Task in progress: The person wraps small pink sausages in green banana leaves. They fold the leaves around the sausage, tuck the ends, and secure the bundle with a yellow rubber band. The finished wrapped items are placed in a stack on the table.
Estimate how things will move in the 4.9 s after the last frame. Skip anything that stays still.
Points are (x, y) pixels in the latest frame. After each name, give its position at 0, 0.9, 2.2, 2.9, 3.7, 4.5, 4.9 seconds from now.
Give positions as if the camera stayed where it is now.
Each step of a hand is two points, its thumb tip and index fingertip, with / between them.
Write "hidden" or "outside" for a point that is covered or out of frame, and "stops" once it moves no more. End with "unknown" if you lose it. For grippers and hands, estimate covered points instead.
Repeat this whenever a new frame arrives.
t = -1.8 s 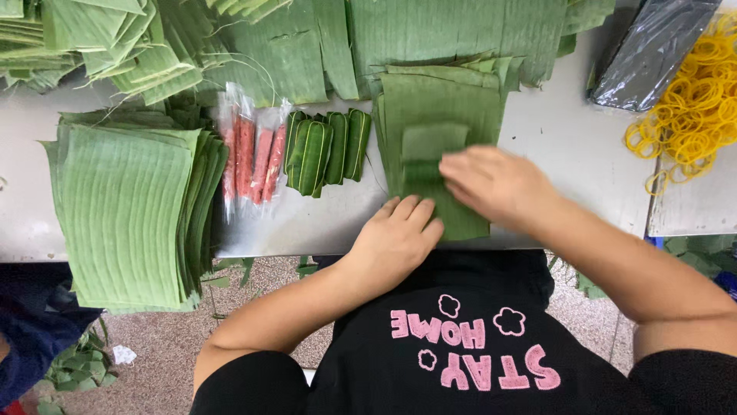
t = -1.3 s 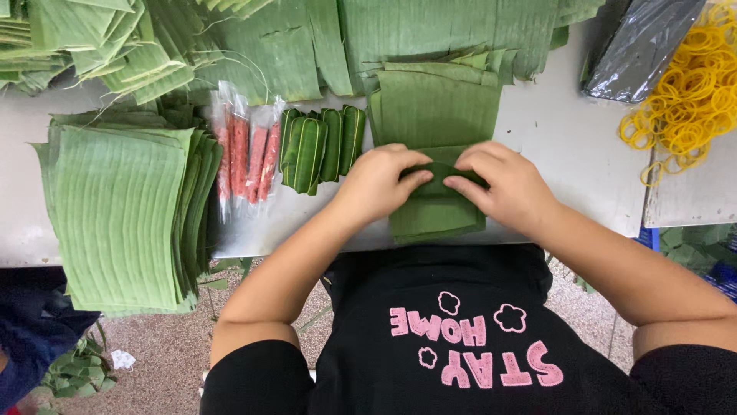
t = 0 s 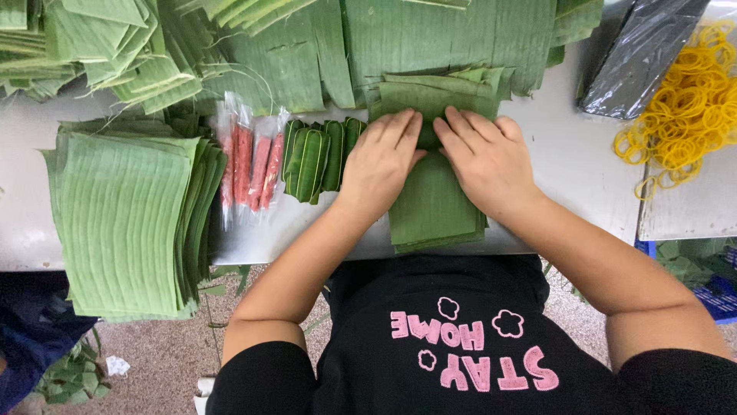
rolled banana leaf bundle: (428, 130) (412, 161) (463, 216) (469, 241) (480, 228) (424, 185) (466, 200)
yellow rubber band: hidden hidden hidden hidden hidden (639, 194) (492, 191)
left hand: (423, 152)/(418, 119) (402, 151)/(412, 140) (456, 272)/(442, 157) (433, 234)/(480, 230) (455, 249)/(487, 200) (433, 238)/(425, 136) (447, 247)/(456, 153)
right hand: (447, 152)/(439, 122) (484, 180)/(476, 174) (475, 274)/(460, 197) (456, 240)/(457, 225) (493, 207)/(481, 200) (636, 205)/(644, 207) (504, 196)/(501, 187)

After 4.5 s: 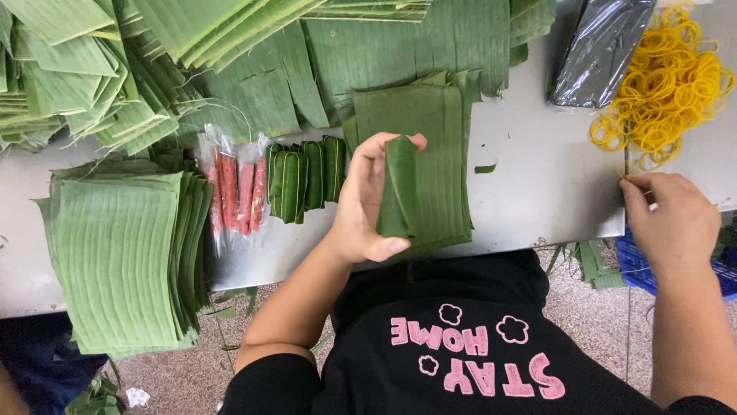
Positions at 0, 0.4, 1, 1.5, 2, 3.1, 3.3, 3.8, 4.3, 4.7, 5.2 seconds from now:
rolled banana leaf bundle: (398, 190) (443, 201) (362, 211) (378, 219) (378, 224) (298, 144) (378, 203) (412, 187) (409, 260) (270, 185) (266, 174)
stack of dark green banana leaf sheets: (428, 167) (428, 167) (428, 167) (428, 167) (428, 167) (428, 167) (428, 167) (428, 167) (428, 167) (428, 167) (393, 171)
yellow rubber band: (628, 178) (474, 188) hidden hidden hidden (353, 197) (380, 214) (398, 191) (409, 260) (271, 185) (268, 174)
left hand: (411, 242)/(397, 143) (427, 249)/(430, 156) (355, 273)/(355, 164) (367, 274)/(370, 175) (364, 277)/(375, 180) (312, 194)/(318, 126) (401, 224)/(306, 175) (423, 237)/(381, 139) (386, 306)/(393, 201) (274, 226)/(246, 171) (273, 211)/(256, 168)
right hand: (626, 188)/(635, 190) (485, 193)/(481, 184) (426, 266)/(406, 258) (426, 267)/(410, 254) (421, 255)/(408, 248) (408, 263)/(408, 248) (465, 186)/(415, 163) (418, 239)/(396, 181) (445, 213)/(435, 220) (488, 143)/(483, 108) (424, 164)/(441, 110)

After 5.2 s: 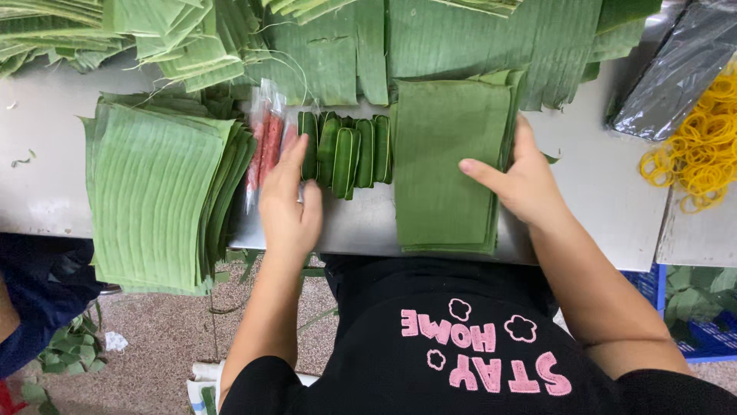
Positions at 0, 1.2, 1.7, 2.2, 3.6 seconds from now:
rolled banana leaf bundle: (307, 144) (331, 128) stops
stack of dark green banana leaf sheets: (451, 164) (504, 160) (512, 159) (511, 156) (504, 162)
yellow rubber band: (309, 144) (331, 128) stops
right hand: (471, 164)/(497, 113) (546, 153)/(595, 93) (554, 151)/(591, 97) (552, 142)/(595, 87) (572, 140)/(622, 89)

